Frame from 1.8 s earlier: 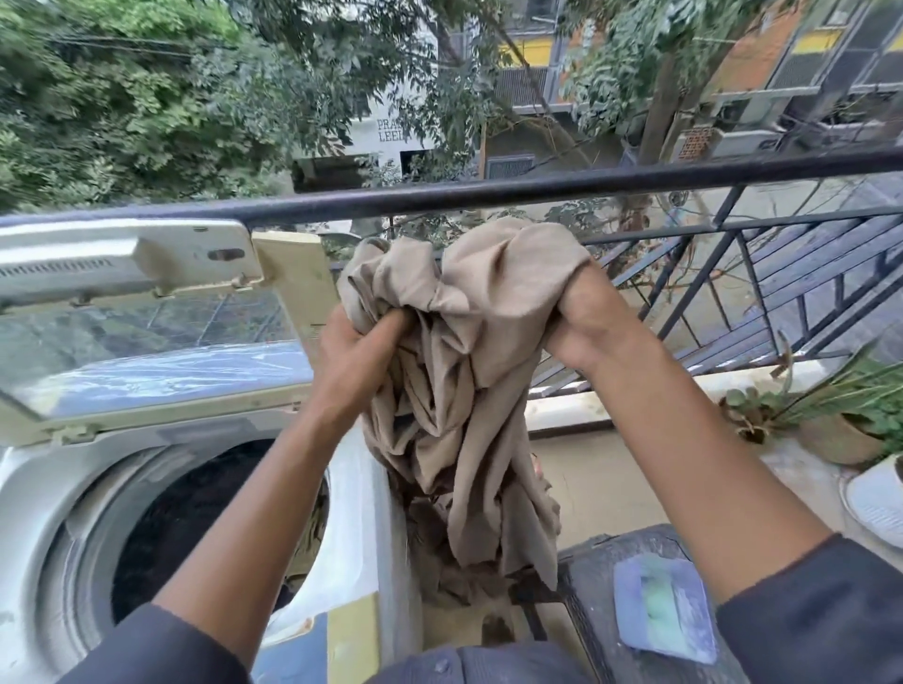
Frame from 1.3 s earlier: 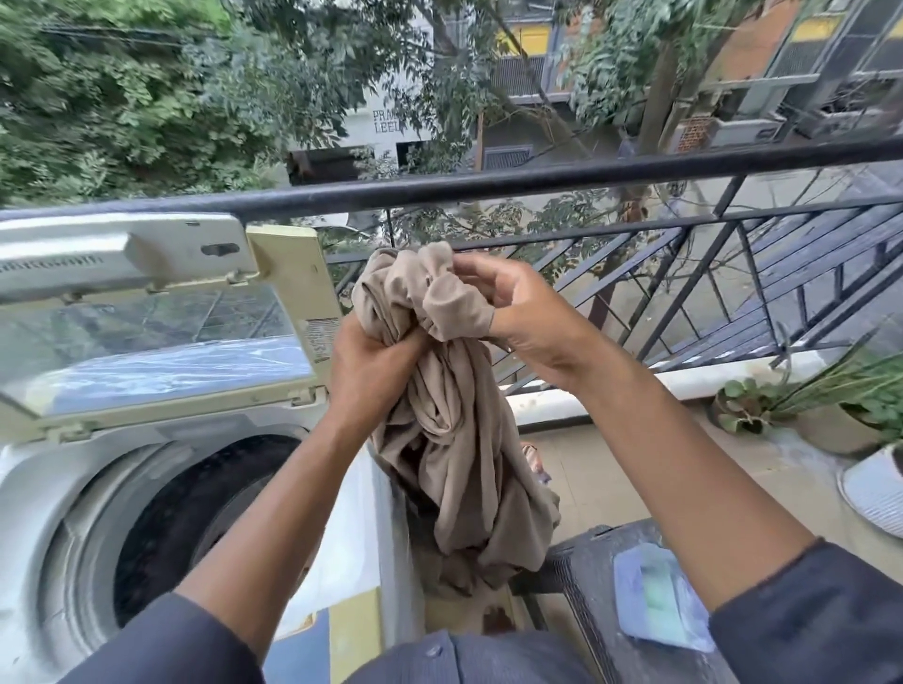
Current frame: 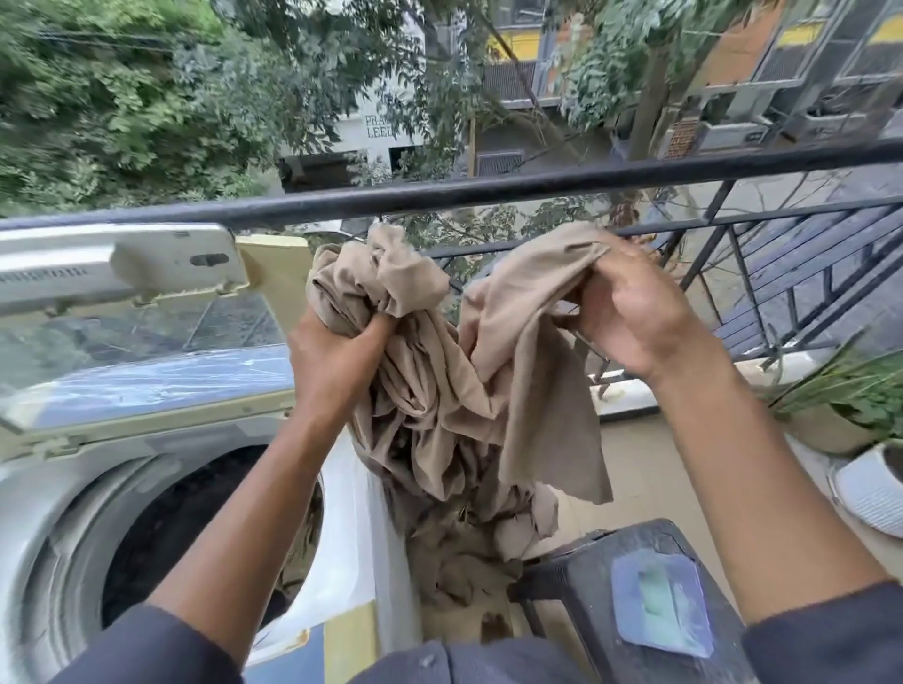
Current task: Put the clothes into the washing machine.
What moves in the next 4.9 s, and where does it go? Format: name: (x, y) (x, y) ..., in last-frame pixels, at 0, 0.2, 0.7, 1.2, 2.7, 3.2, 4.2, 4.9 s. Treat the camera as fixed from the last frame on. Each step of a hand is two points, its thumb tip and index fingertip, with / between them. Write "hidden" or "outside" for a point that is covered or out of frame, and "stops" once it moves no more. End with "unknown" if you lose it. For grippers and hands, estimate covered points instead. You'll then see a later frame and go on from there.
beige bedsheet: (451, 388) (461, 413) (451, 418) (436, 379) (443, 414) (417, 377) (419, 335) (429, 361)
left hand: (400, 302)/(378, 294) (470, 352)/(441, 308) (425, 313)/(384, 286) (394, 260)/(371, 240) (414, 325)/(390, 297) (377, 270)/(346, 235) (347, 200)/(291, 177) (354, 236)/(301, 221)
right hand: (578, 248)/(546, 239) (477, 292)/(446, 284) (524, 383)/(502, 354) (511, 476)/(519, 483) (506, 367)/(501, 344) (518, 460)/(510, 462) (550, 379)/(542, 383) (598, 288)/(585, 283)

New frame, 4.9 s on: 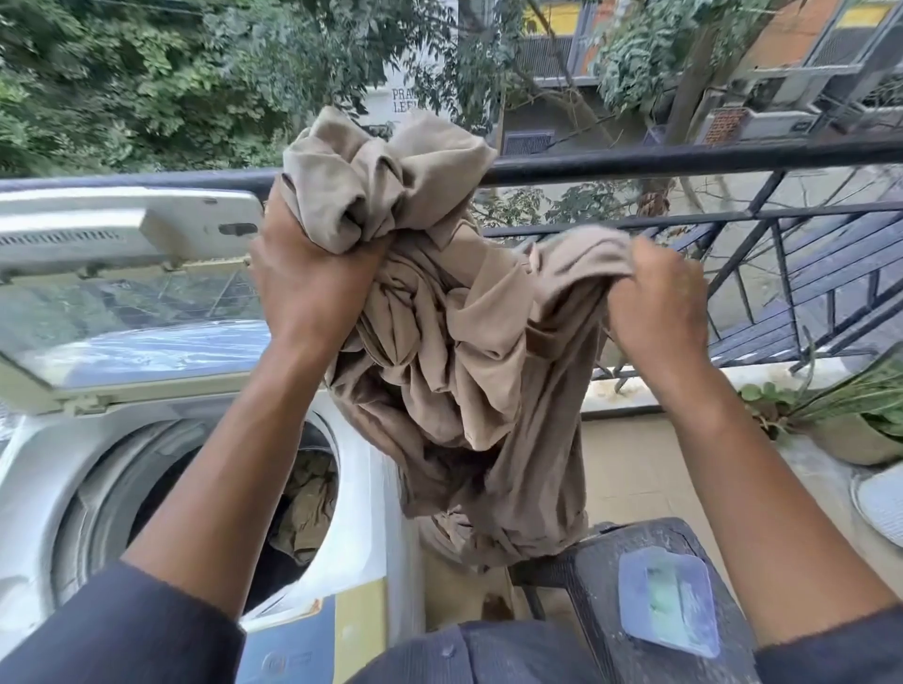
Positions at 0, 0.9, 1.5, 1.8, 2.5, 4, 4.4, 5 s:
beige bedsheet: (459, 346) (476, 357) (480, 384) (467, 338) (476, 385) (486, 381) (487, 307) (470, 354)
left hand: (392, 210)/(337, 193) (422, 236)/(381, 227) (470, 305)/(423, 280) (463, 249)/(410, 213) (441, 288)/(374, 245) (470, 310)/(415, 267) (445, 242)/(393, 201) (433, 300)/(386, 255)
right hand: (640, 279)/(625, 273) (535, 237)/(493, 242) (552, 312)/(533, 285) (503, 495)/(524, 426) (613, 434)/(596, 439) (564, 379)/(565, 357) unknown

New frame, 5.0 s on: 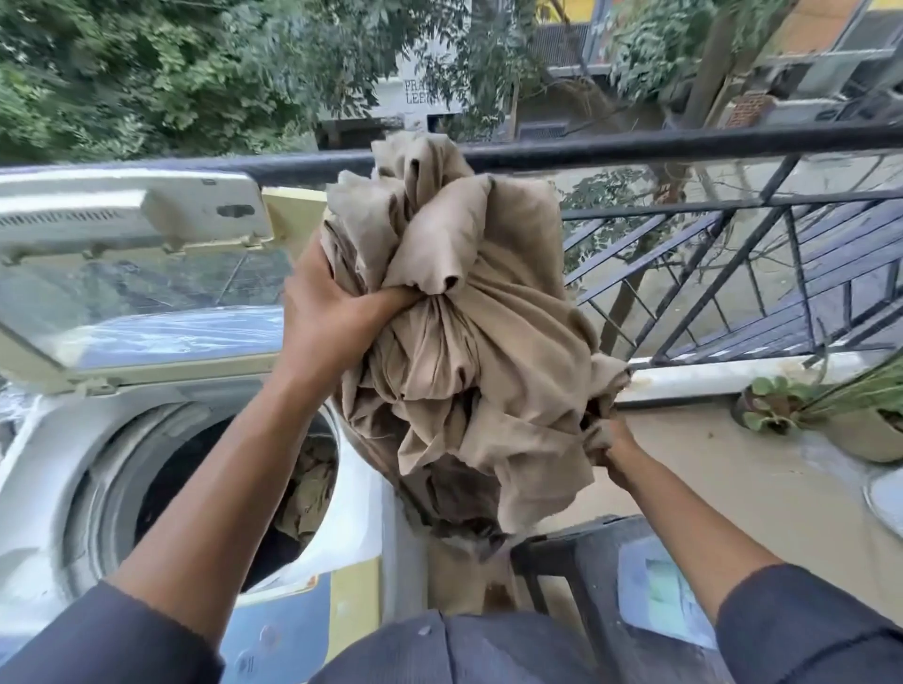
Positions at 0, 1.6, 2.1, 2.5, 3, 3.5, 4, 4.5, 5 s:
beige bedsheet: (466, 338) (478, 349) (508, 297) (488, 309) (498, 360) (479, 351) (472, 352) (278, 388) (97, 448)
left hand: (424, 281)/(378, 236) (448, 277)/(379, 263) (462, 220)/(395, 186) (444, 241)/(370, 209) (469, 308)/(387, 273) (461, 322)/(388, 288) (373, 316)/(377, 327) (86, 362)/(185, 339) outside
right hand: (586, 415)/(575, 418) (552, 290)/(522, 294) unknown

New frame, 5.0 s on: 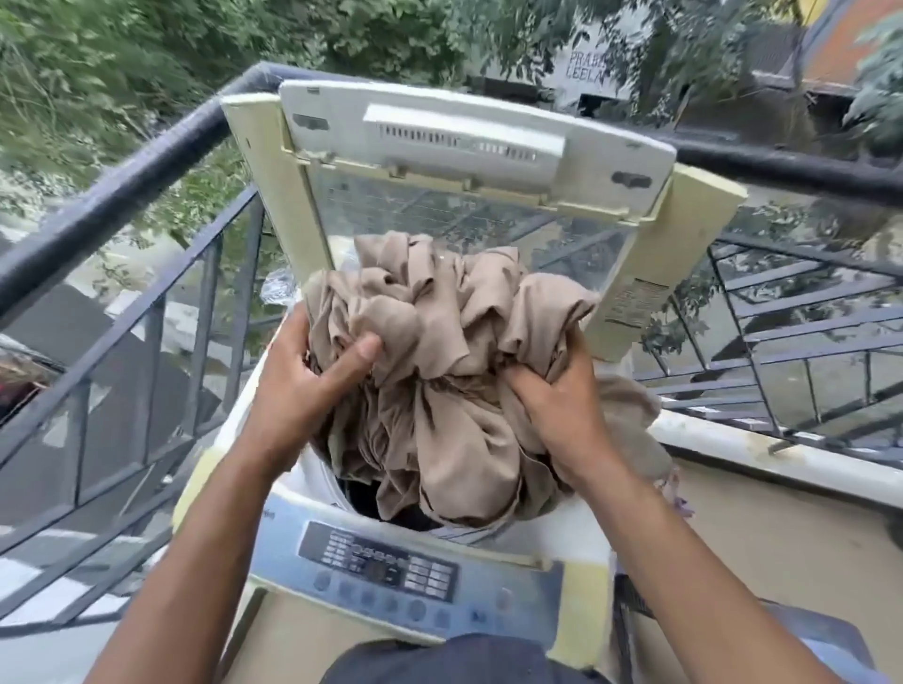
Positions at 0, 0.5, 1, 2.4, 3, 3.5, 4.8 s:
beige bedsheet: (440, 378) (423, 427) (418, 432) (523, 451) stops
purple, cream and orange patterned sheet: (783, 586) (783, 586) (783, 586) (783, 586) (678, 469) (681, 461) outside
left hand: (378, 336)/(356, 297) (348, 373)/(329, 359) (359, 424)/(362, 403) (712, 442)/(719, 441) (658, 487)/(669, 491) (663, 480)/(671, 481) (747, 436)/(749, 403)
right hand: (503, 371)/(524, 323) (495, 394)/(500, 410) (482, 438)/(480, 423) (720, 488)/(710, 477) (688, 492)/(689, 497) (682, 492)/(675, 504) outside

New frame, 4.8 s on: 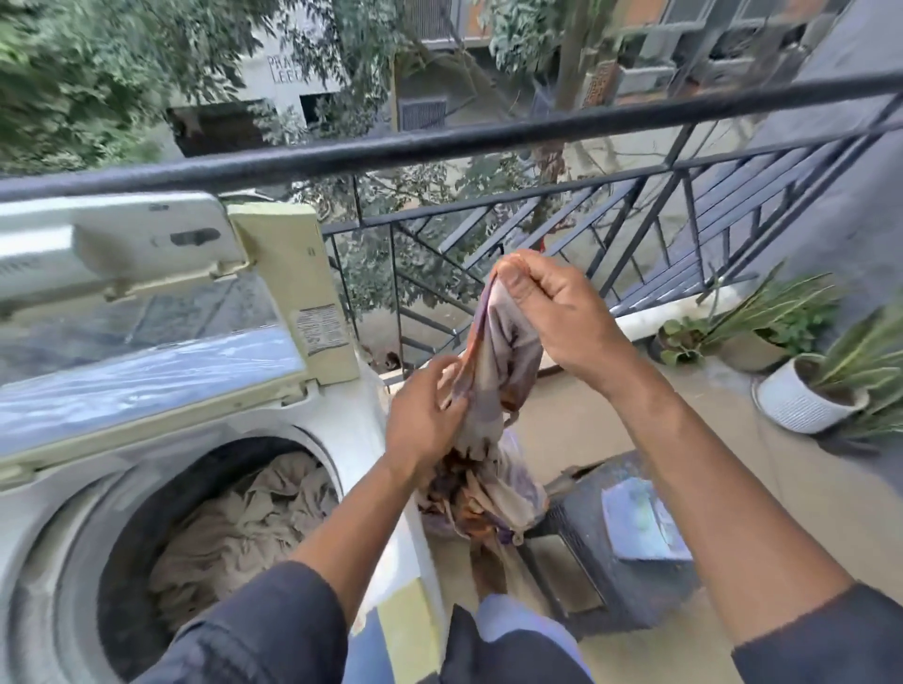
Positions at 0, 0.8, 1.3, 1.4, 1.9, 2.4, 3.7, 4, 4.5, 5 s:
purple, cream and orange patterned sheet: (487, 416) (493, 349) (503, 391) (505, 394) (492, 403) (448, 401) (447, 392) (440, 385) (470, 400) (482, 408)
left hand: (469, 391)/(462, 361) (456, 146)/(473, 156) (393, 278)/(424, 318) (429, 322)/(429, 320) (455, 325)/(460, 308) (443, 325)/(455, 322) (473, 308)/(445, 272) (460, 316)/(432, 278) (453, 332)/(423, 321) (477, 321)/(449, 313)
right hand: (500, 266)/(496, 296) (539, 345)/(547, 345) (556, 279)/(543, 283) (541, 267)/(534, 269) (493, 309)/(467, 263) (501, 418)/(497, 424) (499, 399)/(481, 367) (517, 396)/(515, 405) (540, 293)/(548, 314) (510, 310)/(491, 286)

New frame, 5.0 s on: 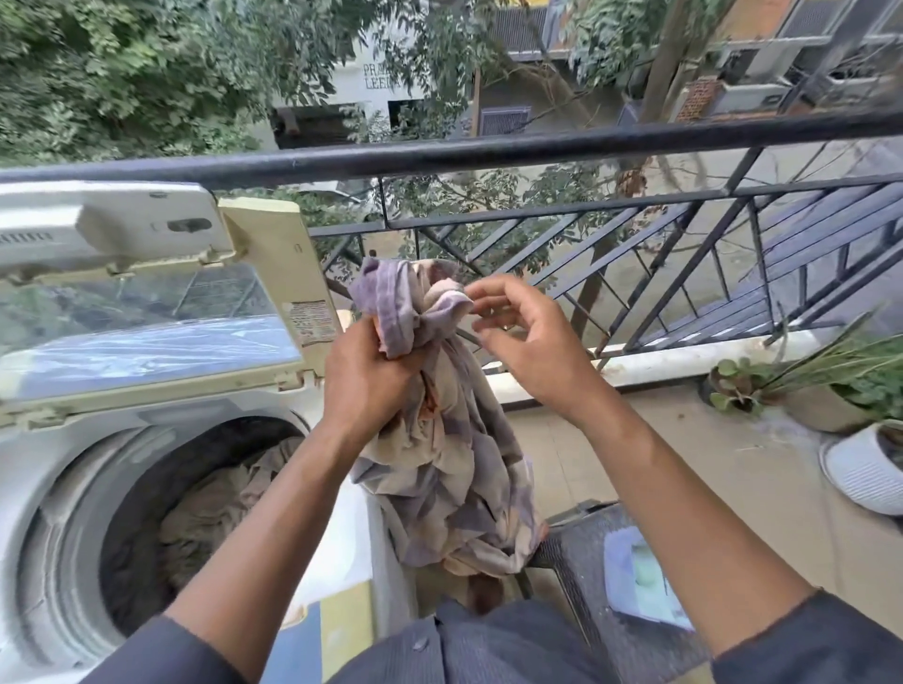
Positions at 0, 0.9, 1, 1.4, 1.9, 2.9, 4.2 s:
purple, cream and orange patterned sheet: (440, 423) (440, 407) (445, 408) (462, 425) (444, 403) (467, 382) (440, 374)
left hand: (443, 334)/(424, 322) (414, 310)/(392, 289) (419, 319)/(394, 305) (485, 372)/(448, 336) (423, 308)/(416, 284) (426, 327)/(408, 325) (395, 295)/(376, 292)
right hand: (481, 327)/(463, 300) (553, 367)/(530, 361) (552, 351)/(530, 348) (475, 304)/(459, 310) (497, 443)/(511, 401) (533, 316)/(524, 319) (520, 392)/(519, 391)

